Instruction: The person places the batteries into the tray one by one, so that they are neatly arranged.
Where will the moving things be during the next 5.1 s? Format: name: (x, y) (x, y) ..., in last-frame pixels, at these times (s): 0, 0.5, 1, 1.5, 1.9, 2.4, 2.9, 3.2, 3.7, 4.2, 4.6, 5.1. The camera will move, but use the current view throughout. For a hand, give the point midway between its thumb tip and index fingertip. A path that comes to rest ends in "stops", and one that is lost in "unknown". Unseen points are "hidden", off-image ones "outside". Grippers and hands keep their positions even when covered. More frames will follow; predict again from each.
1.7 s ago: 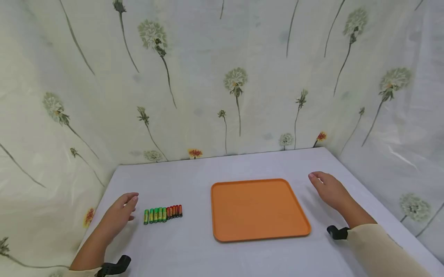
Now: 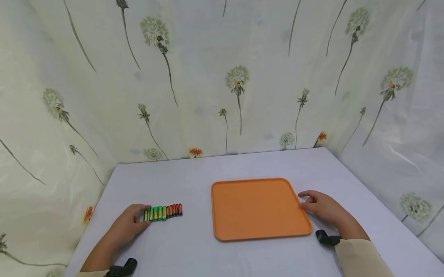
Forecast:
green and yellow battery: (146, 215) (144, 216) (142, 210) (155, 205) (169, 200) (186, 194) (203, 190) (213, 189) (229, 190) (243, 190) (253, 191) (264, 192)
left hand: (162, 212) (161, 213) (159, 207) (171, 203) (183, 197) (201, 192) (217, 189) (226, 188) (241, 189) (255, 189) (265, 190) (276, 191)

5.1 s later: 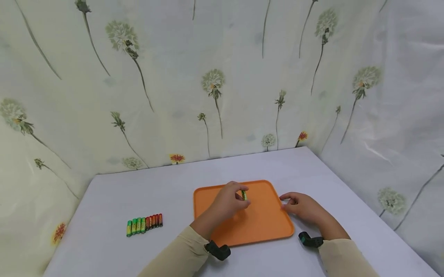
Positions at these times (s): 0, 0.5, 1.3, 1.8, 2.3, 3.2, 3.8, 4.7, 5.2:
green and yellow battery: (244, 195) (255, 196) (266, 203) (268, 203) (271, 204) (276, 205) stops
left hand: (257, 193) (267, 193) (278, 202) (279, 204) (281, 203) (287, 207) (287, 207) (237, 207) (197, 203)

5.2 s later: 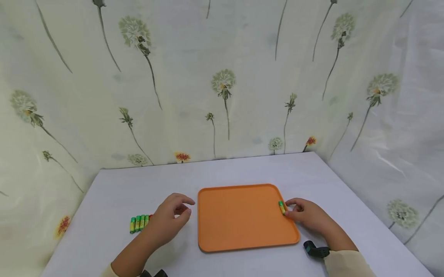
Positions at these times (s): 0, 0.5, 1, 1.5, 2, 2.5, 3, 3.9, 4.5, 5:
green and yellow battery: (132, 225) (132, 225) (132, 225) (132, 225) (132, 225) (132, 224) (131, 224) (130, 221) (136, 219) (150, 209)
left hand: (203, 204) (172, 206) (154, 206) (153, 213) (153, 219) (151, 220) (149, 220) (149, 217) (154, 215) (166, 206)

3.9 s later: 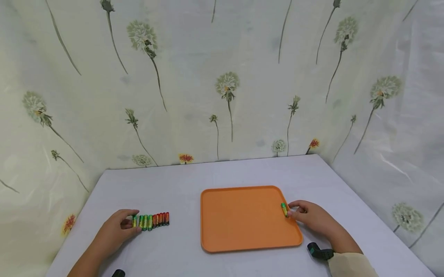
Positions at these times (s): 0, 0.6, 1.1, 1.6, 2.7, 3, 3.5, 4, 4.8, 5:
green and yellow battery: (135, 221) (141, 218) (154, 209) (171, 203) (210, 197) (219, 197) (233, 199) (244, 200) (256, 200) (259, 200)
left hand: (153, 217) (157, 215) (170, 206) (186, 199) (222, 196) (231, 196) (245, 198) (256, 200) (268, 200) (269, 200)

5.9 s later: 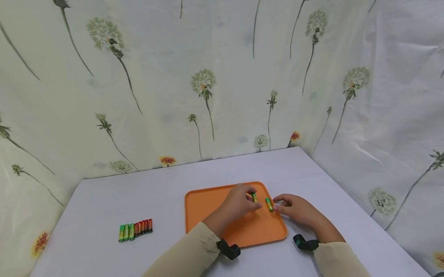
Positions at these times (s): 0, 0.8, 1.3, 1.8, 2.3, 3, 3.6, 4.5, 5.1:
green and yellow battery: (255, 198) (261, 202) (266, 203) stops
left hand: (267, 197) (273, 202) (276, 204) (278, 205) (279, 206) (279, 202) (269, 201) (233, 206) (200, 219)

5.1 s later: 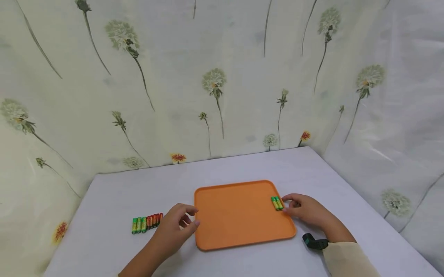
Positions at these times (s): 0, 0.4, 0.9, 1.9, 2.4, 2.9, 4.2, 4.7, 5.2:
green and yellow battery: (135, 225) (135, 225) (135, 225) (135, 225) (135, 225) (134, 224) (133, 223) (136, 217) (145, 212)
left hand: (209, 214) (183, 213) (162, 208) (150, 215) (152, 219) (152, 220) (151, 219) (154, 213) (163, 210)

